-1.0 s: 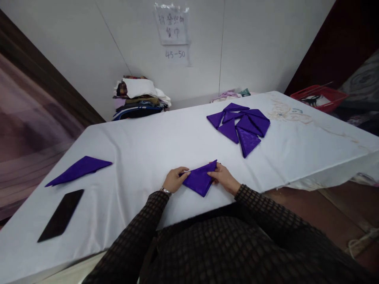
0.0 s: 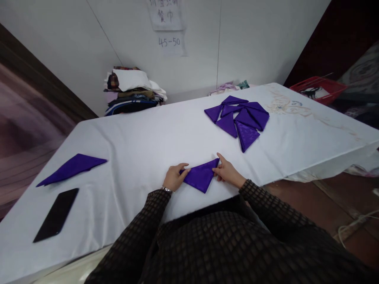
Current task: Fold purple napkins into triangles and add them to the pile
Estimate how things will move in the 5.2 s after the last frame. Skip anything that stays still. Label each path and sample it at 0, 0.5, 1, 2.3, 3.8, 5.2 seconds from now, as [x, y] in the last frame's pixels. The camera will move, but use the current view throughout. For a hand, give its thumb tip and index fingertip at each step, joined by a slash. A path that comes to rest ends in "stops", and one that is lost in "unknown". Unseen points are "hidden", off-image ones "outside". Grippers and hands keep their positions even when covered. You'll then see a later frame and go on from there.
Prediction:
left hand: [189, 169]/[189, 166] [191, 171]/[190, 166] [190, 171]/[188, 166] [205, 183]/[204, 168] [188, 179]/[181, 166] [205, 176]/[199, 163]
right hand: [212, 170]/[217, 153] [213, 162]/[214, 155] [216, 164]/[216, 157] [200, 170]/[199, 158] unknown

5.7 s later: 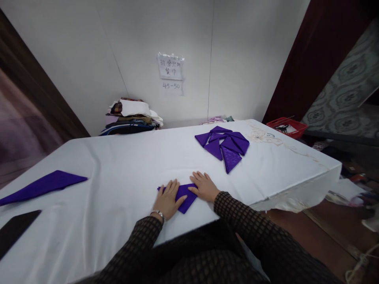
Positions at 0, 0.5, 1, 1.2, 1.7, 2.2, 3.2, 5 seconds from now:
left hand: [184, 196]/[180, 183] [184, 193]/[178, 180] [186, 198]/[182, 184] [183, 199]/[182, 185] [184, 197]/[181, 184] [165, 191]/[160, 182] [189, 200]/[186, 185] [189, 201]/[186, 186]
right hand: [189, 189]/[190, 177] [188, 189]/[189, 177] [180, 190]/[182, 174] [175, 199]/[176, 181] [186, 198]/[185, 181] [186, 198]/[185, 181] [235, 155]/[239, 156] [236, 159]/[237, 162]

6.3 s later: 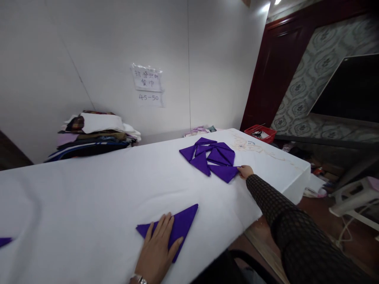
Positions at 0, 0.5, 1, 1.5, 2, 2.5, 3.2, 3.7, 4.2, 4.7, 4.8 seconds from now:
shiny purple cloth napkin: [225, 173] [225, 171] [227, 171] [231, 176] [228, 178] [228, 176] [192, 184] [187, 175] [183, 168] stops
right hand: [237, 168]/[238, 167] [224, 183]/[219, 176] [228, 181]/[223, 174] [240, 188]/[229, 181] [238, 190]/[226, 183] [236, 185]/[229, 178] [187, 192]/[187, 193] unknown

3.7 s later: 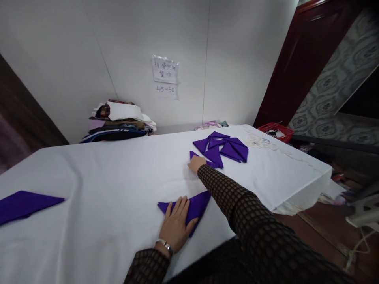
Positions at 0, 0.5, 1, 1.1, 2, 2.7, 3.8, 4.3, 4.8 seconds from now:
purple cloth napkin: [189, 210] [189, 210] [189, 210] [189, 210] [189, 210] [189, 210] [189, 210] [189, 210] [192, 219]
shiny purple cloth napkin: [201, 165] [197, 158] [197, 156] [197, 156] [200, 157] stops

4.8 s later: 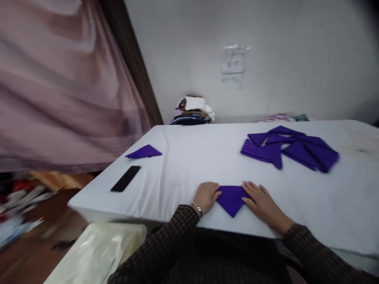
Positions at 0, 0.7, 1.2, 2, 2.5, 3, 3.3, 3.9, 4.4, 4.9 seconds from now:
purple cloth napkin: [232, 198] [232, 193] [237, 187] [294, 185] [296, 171] [306, 172] [313, 173] [306, 170] [301, 168] [302, 168]
left hand: [221, 193]/[222, 188] [219, 188]/[218, 188] [227, 186]/[221, 183] [234, 188]/[236, 186] stops
right hand: [242, 200]/[240, 186] [242, 191]/[250, 173] [246, 182]/[242, 173] [300, 180]/[296, 176] [297, 165]/[294, 157] unknown

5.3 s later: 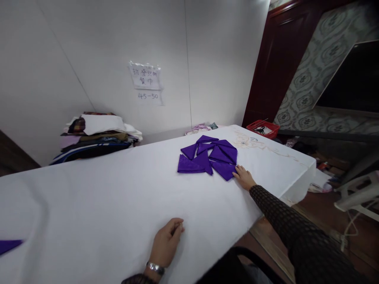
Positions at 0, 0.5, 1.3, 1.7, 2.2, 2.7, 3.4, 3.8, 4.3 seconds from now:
purple cloth napkin: [7, 246] [7, 246] [7, 246] [7, 246] [7, 246] [7, 246] outside [47, 215] [136, 211]
left hand: [182, 225]/[184, 224] [182, 226]/[184, 225] [183, 229]/[186, 228] [183, 231]/[187, 230] [114, 229]/[116, 224] outside outside [59, 225]/[74, 210] [140, 223]/[133, 212]
right hand: [234, 173]/[233, 168] [215, 178]/[213, 169] [211, 175]/[205, 168] [199, 179]/[195, 167] [153, 229]/[147, 215] [157, 232]/[149, 225] [160, 232]/[145, 224] [159, 229]/[148, 215] [159, 204]/[160, 190]

